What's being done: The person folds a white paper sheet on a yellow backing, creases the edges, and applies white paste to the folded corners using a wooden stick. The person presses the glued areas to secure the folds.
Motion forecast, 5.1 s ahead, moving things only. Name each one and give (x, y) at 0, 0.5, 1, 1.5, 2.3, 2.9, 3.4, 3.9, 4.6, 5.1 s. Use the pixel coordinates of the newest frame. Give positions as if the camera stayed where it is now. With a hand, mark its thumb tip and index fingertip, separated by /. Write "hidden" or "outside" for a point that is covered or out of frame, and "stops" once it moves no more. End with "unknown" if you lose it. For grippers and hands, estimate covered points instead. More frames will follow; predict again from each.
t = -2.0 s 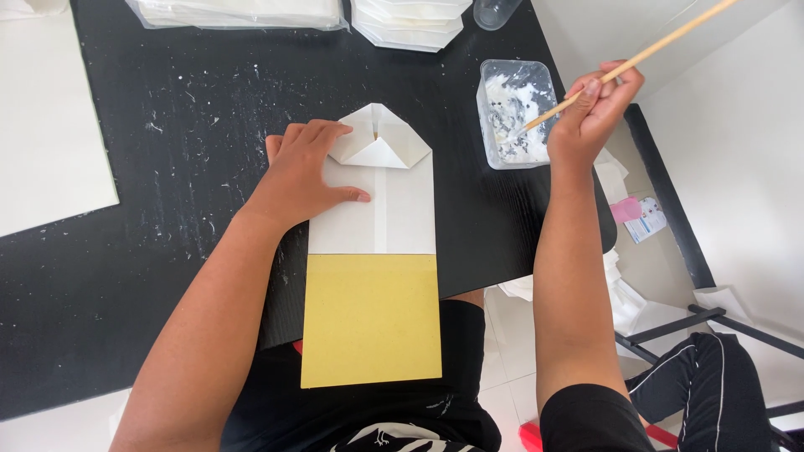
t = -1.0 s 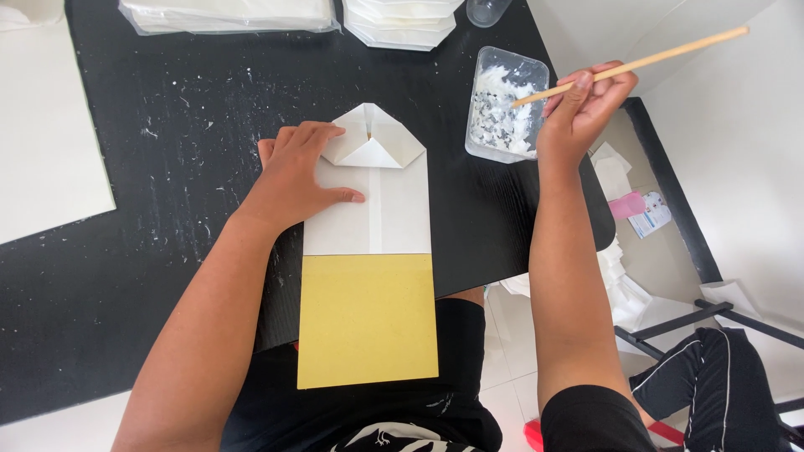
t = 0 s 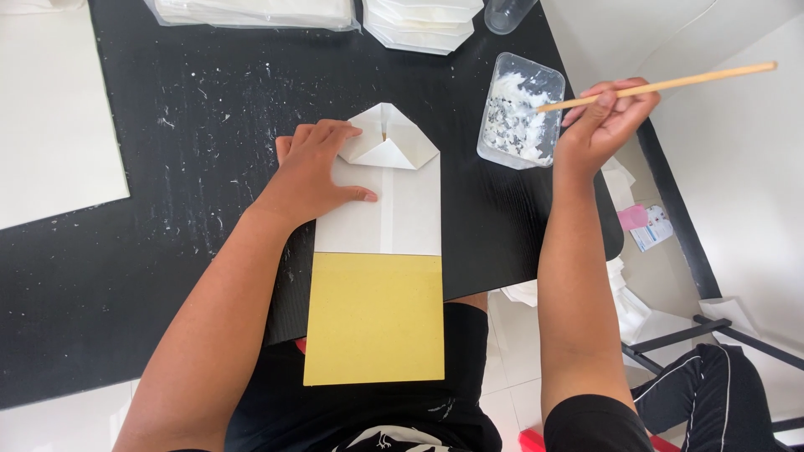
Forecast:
wooden stick: (656, 87) (621, 83) (610, 86) (612, 87) (601, 89) (613, 84) (646, 98) (632, 87) (631, 75) (606, 71)
right hand: (615, 91)/(610, 92) (590, 81)/(587, 82) (579, 86)/(574, 88) (581, 86)/(575, 89) (573, 83)/(567, 85) (581, 85)/(575, 87) (640, 89)/(631, 88) (600, 88)/(593, 85) (601, 87)/(590, 86) (572, 85)/(560, 94)

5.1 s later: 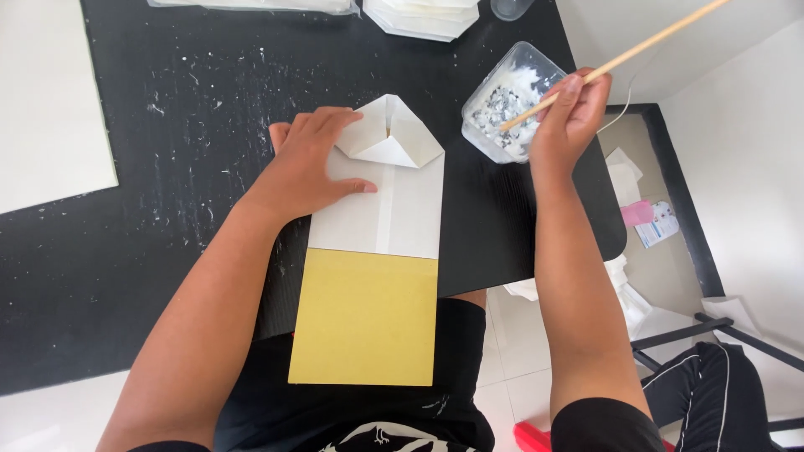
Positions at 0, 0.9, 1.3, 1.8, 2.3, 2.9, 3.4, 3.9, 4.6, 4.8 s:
wooden stick: (613, 64) (616, 81) (629, 79) (619, 80) (624, 78) (615, 81) (611, 81) (650, 76) (636, 70) (648, 70)
clear plastic tub of white paste: (515, 103) (522, 123) stops
left hand: (374, 190)/(362, 121) (482, 158)/(476, 138) (478, 152)/(467, 111) (477, 149)/(469, 108) (477, 148)/(468, 110) (477, 151)/(469, 113) (476, 153)/(467, 113) (476, 151)/(469, 116) (477, 152)/(466, 121) (478, 151)/(466, 122)
right hand: (577, 78)/(564, 87) (575, 86)/(571, 90) (580, 85)/(574, 86) (574, 87)/(565, 90) (579, 91)/(566, 93) (574, 85)/(564, 91) (572, 85)/(560, 92) (602, 82)/(591, 87) (596, 82)/(582, 87) (605, 81)/(592, 85)

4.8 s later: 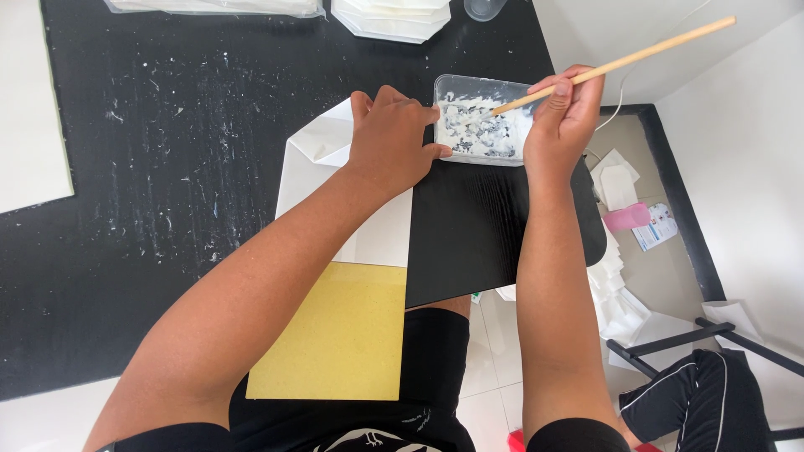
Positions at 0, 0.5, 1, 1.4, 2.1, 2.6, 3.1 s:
wooden stick: (612, 65) (621, 65) (641, 76) (601, 67) (596, 72) (629, 72) (621, 79)
left hand: (447, 153)/(436, 124) (447, 152)/(437, 120) (430, 156)/(421, 95) (423, 190)/(438, 139) (423, 190)/(437, 139) (420, 197)/(438, 135) (353, 194)/(327, 124)
right hand: (567, 78)/(557, 83) (577, 75)/(566, 82) (616, 76)/(598, 83) (558, 81)/(546, 87) (548, 87)/(539, 91) (585, 77)/(574, 81) (602, 75)/(590, 74)

